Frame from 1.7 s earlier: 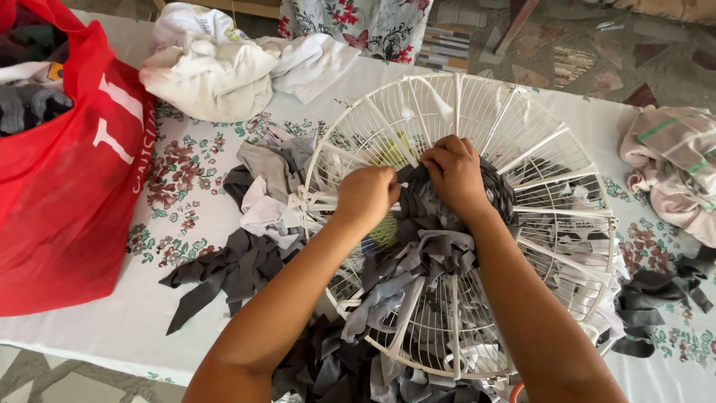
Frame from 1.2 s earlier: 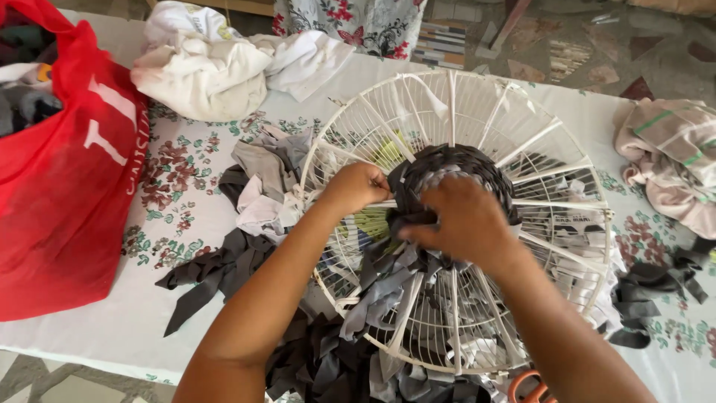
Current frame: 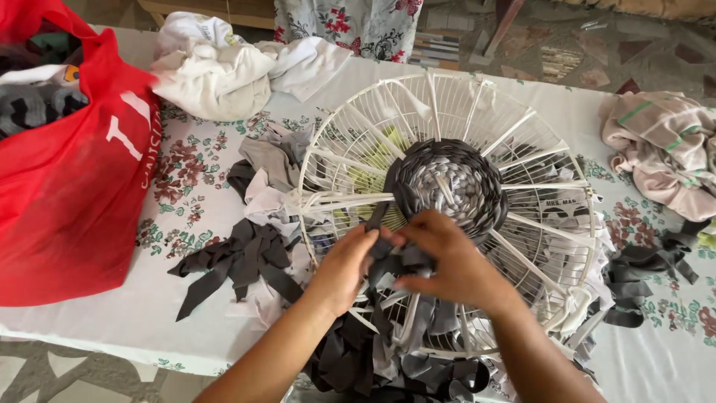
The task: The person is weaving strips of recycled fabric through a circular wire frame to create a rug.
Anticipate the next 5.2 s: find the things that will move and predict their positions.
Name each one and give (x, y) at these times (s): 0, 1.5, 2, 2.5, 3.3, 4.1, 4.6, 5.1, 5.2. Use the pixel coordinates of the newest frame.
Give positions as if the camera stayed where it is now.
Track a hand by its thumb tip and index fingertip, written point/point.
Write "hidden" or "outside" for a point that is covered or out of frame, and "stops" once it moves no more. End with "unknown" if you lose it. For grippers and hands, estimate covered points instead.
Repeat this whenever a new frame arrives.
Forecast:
bunch of dark and light gray fabric strips: (405, 266) (411, 297) (417, 276) (417, 280) (445, 288) (475, 291) (533, 283) (556, 279) (561, 281)
left hand: (371, 234)/(389, 238) (409, 309)/(403, 309) (400, 294)/(398, 285) (413, 292)/(426, 287) (429, 304)/(434, 261) (399, 230)/(399, 234) (421, 256)/(408, 245) (460, 287)/(459, 280) (476, 292)/(472, 283)
right hand: (396, 290)/(393, 236) (455, 326)/(435, 272) (437, 324)/(419, 296) (419, 303)/(418, 250) (448, 290)/(457, 284) (505, 259)/(497, 267) (574, 264)/(564, 245) (536, 262)/(561, 261) (556, 277)/(574, 267)

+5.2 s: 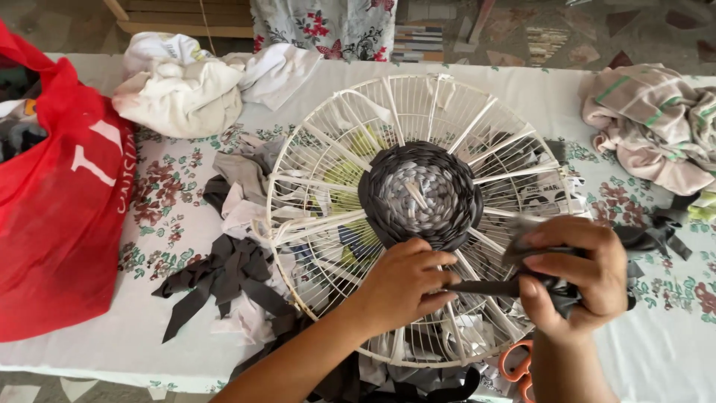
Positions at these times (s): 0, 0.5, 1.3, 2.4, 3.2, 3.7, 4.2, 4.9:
bunch of dark and light gray fabric strips: (541, 274) (447, 240) (462, 266) (490, 240) (499, 228) (491, 241) (487, 244) (484, 245)
left hand: (453, 292)/(452, 282) (444, 268)/(451, 209) (450, 296)/(443, 287) (457, 294)/(470, 280) (392, 257)/(396, 244) (389, 275)/(387, 274) (370, 216)/(370, 215) (374, 220)/(372, 219)
right hand: (521, 276)/(538, 264) (467, 267)/(466, 251) (471, 288)/(466, 241) (512, 251)/(480, 204) (522, 231)/(511, 208) (510, 232)/(506, 246) (478, 262)/(482, 248) (480, 258)/(482, 249)

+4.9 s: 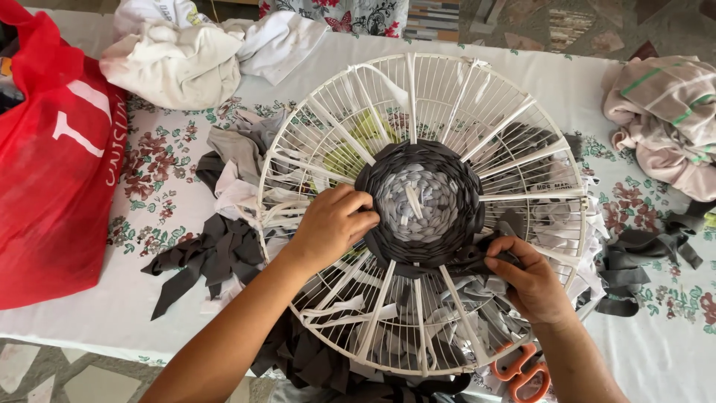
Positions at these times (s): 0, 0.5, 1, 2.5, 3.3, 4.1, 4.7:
bunch of dark and light gray fabric strips: (490, 251) (493, 250) (486, 262) (490, 260) (504, 252) (518, 244) (520, 242)
left hand: (375, 218)/(373, 217) (373, 226)/(372, 216) (356, 231)/(379, 214) (378, 221)/(369, 220) (467, 252)/(480, 240) (505, 222)/(502, 227) (523, 228)/(519, 210)
right hand: (485, 265)/(488, 254) (485, 264)/(488, 255) (462, 290)/(463, 253) (470, 276)/(467, 259) (517, 253)/(517, 234) (504, 248)/(497, 243) (527, 244)/(523, 238)

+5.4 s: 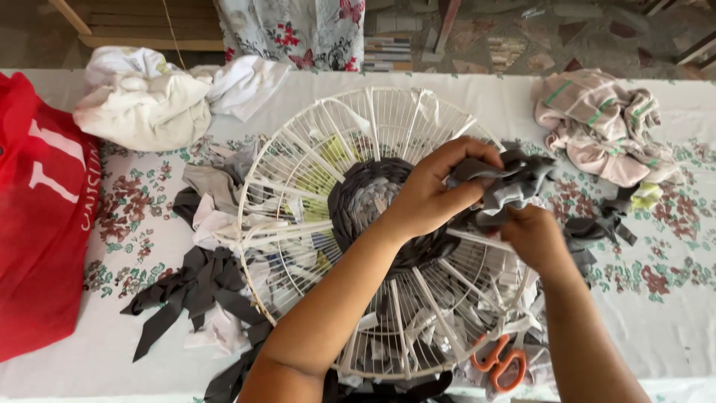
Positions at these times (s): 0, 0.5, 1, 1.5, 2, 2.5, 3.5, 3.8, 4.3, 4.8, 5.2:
bunch of dark and light gray fabric strips: (506, 181) (478, 129) (474, 185) (529, 154) (495, 163) (517, 182) (434, 104) (430, 103) (434, 155) (430, 138) (424, 149)
left hand: (480, 192)/(495, 168) (475, 155)/(475, 123) (467, 203)/(468, 171) (492, 208)/(501, 157) (474, 184)/(476, 166) (463, 184)/(468, 182) (423, 113)/(431, 95) (431, 115)/(428, 84) (440, 148)/(438, 133) (412, 145)/(420, 139) (412, 160)/(424, 138)
right hand: (504, 228)/(495, 224) (471, 233)/(467, 209) (476, 219)/(494, 165) (531, 157)/(542, 144) (470, 186)/(495, 169) (513, 171)/(513, 167) (477, 182)/(470, 166) (472, 178)/(469, 195) (425, 145)/(428, 125) (430, 157)/(438, 126) (424, 156)/(425, 133)

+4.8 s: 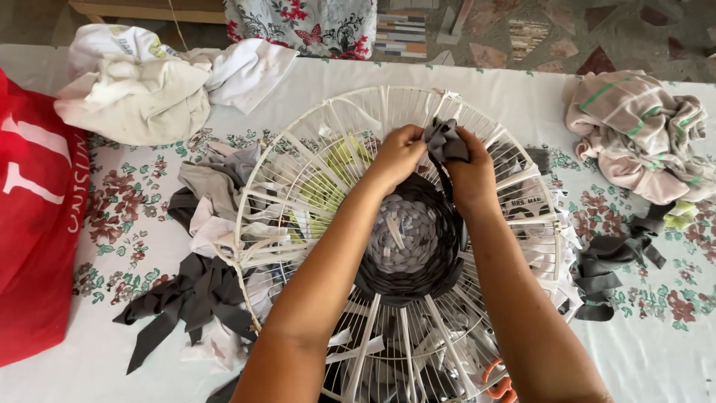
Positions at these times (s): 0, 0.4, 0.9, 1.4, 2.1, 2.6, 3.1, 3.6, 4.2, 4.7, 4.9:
bunch of dark and light gray fabric strips: (444, 141) (436, 152) (347, 115) (333, 125) (352, 148) (352, 145) (294, 151) (284, 165) (308, 174) (295, 213) (304, 225)
left hand: (424, 149)/(432, 141) (423, 164)/(437, 140) (337, 97)/(337, 86) (336, 103)/(336, 122) (331, 130)/(326, 92) (348, 162)/(353, 124) (300, 148)/(290, 137) (284, 161)/(272, 186) (282, 221)/(263, 204) (307, 239)/(283, 192) (312, 243)/(296, 216)
right hand: (443, 162)/(453, 128) (437, 161)/(439, 134) (457, 180)/(449, 174) (446, 182)/(440, 172) (350, 170)/(340, 137) (357, 158)/(347, 146) (411, 135)/(391, 116) (309, 217)/(290, 148) (316, 184)/(319, 149) (312, 215)/(283, 191) (324, 210)/(293, 193)

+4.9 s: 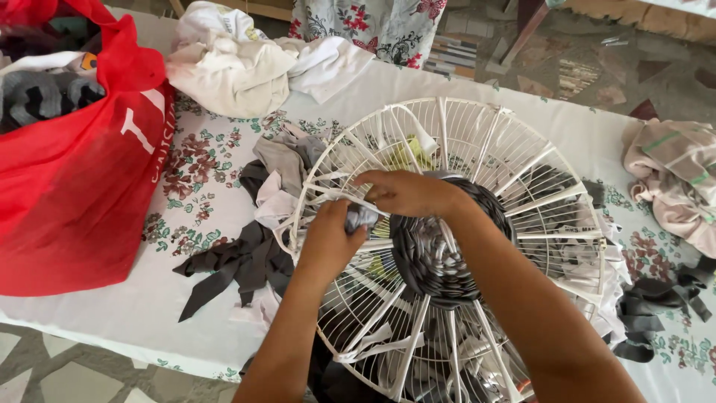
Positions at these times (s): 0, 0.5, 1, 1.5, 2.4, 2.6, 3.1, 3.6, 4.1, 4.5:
bunch of dark and light gray fabric strips: (359, 216) (314, 229) (352, 229) (335, 228) (370, 292) (368, 305) (383, 313) outside (487, 345) (470, 337)
left hand: (364, 233)/(352, 206) (320, 233)/(336, 201) (379, 232)/(364, 221) (346, 205)/(353, 211) (384, 301)/(385, 266) (347, 304)/(376, 288) (376, 303)/(384, 293) (384, 298)/(385, 284) (457, 343)/(454, 339) (399, 295)/(425, 289)
right hand: (384, 204)/(357, 184) (437, 180)/(433, 169) (428, 185)/(429, 182) (467, 170)/(460, 163) (406, 322)/(413, 321) (403, 320)/(401, 307) (409, 322)/(394, 284) (592, 385)/outside (490, 380)/(478, 303) (478, 386)/(466, 380)

